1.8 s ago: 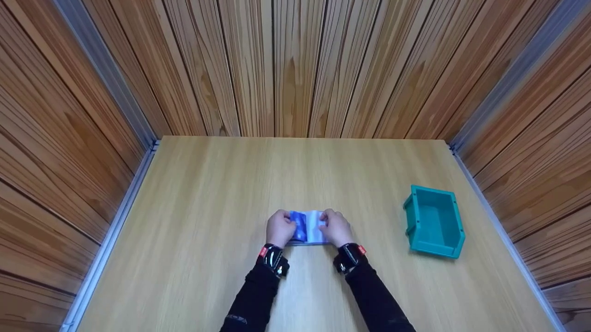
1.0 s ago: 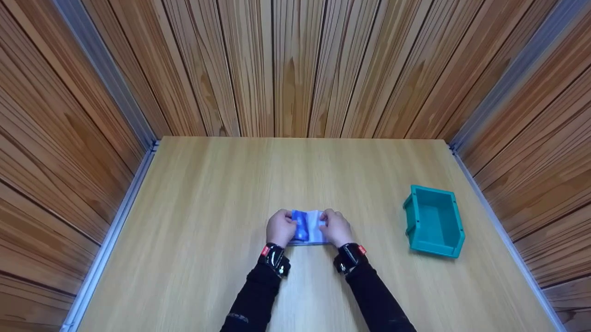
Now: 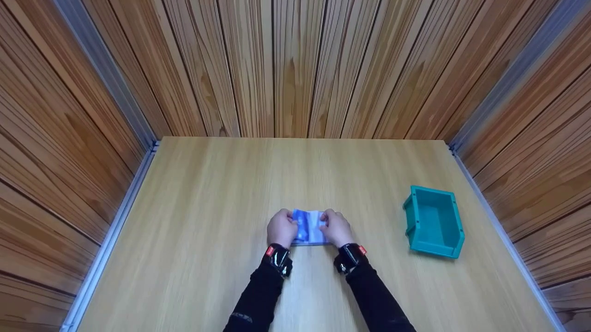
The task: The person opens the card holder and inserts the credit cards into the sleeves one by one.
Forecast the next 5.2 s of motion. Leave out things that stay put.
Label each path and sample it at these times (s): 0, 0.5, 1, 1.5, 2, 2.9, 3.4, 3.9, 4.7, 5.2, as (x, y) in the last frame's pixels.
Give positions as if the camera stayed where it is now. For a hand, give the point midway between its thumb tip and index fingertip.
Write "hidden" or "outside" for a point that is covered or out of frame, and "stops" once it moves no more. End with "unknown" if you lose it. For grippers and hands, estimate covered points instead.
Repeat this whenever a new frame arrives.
left hand: (299, 221) (302, 222) (309, 223) (310, 225) (312, 229) (314, 223) (314, 227) (313, 235) (305, 230) (282, 219)

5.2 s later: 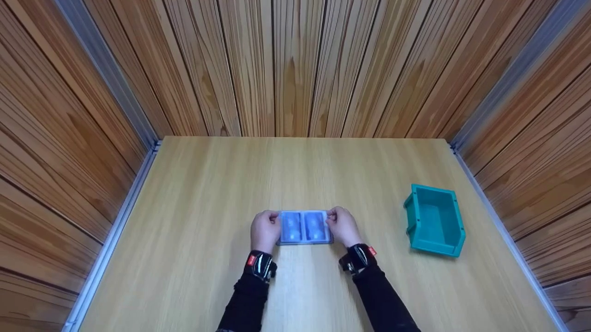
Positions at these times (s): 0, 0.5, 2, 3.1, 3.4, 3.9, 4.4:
gray card holder with clear sleeves: (305, 227) (305, 227) (306, 227) (315, 226) stops
left hand: (282, 218) (275, 220) (281, 226) (306, 216) (312, 220) (318, 224) (319, 227)
right hand: (333, 219) (344, 214) (347, 223) stops

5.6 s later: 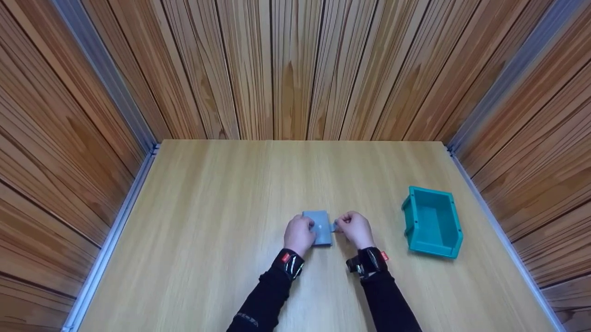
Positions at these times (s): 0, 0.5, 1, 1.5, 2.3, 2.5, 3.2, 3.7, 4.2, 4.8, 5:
right hand: (344, 223) (332, 223) (330, 224) (329, 224) (326, 225) (326, 224) (325, 227) (328, 224) (328, 226) stops

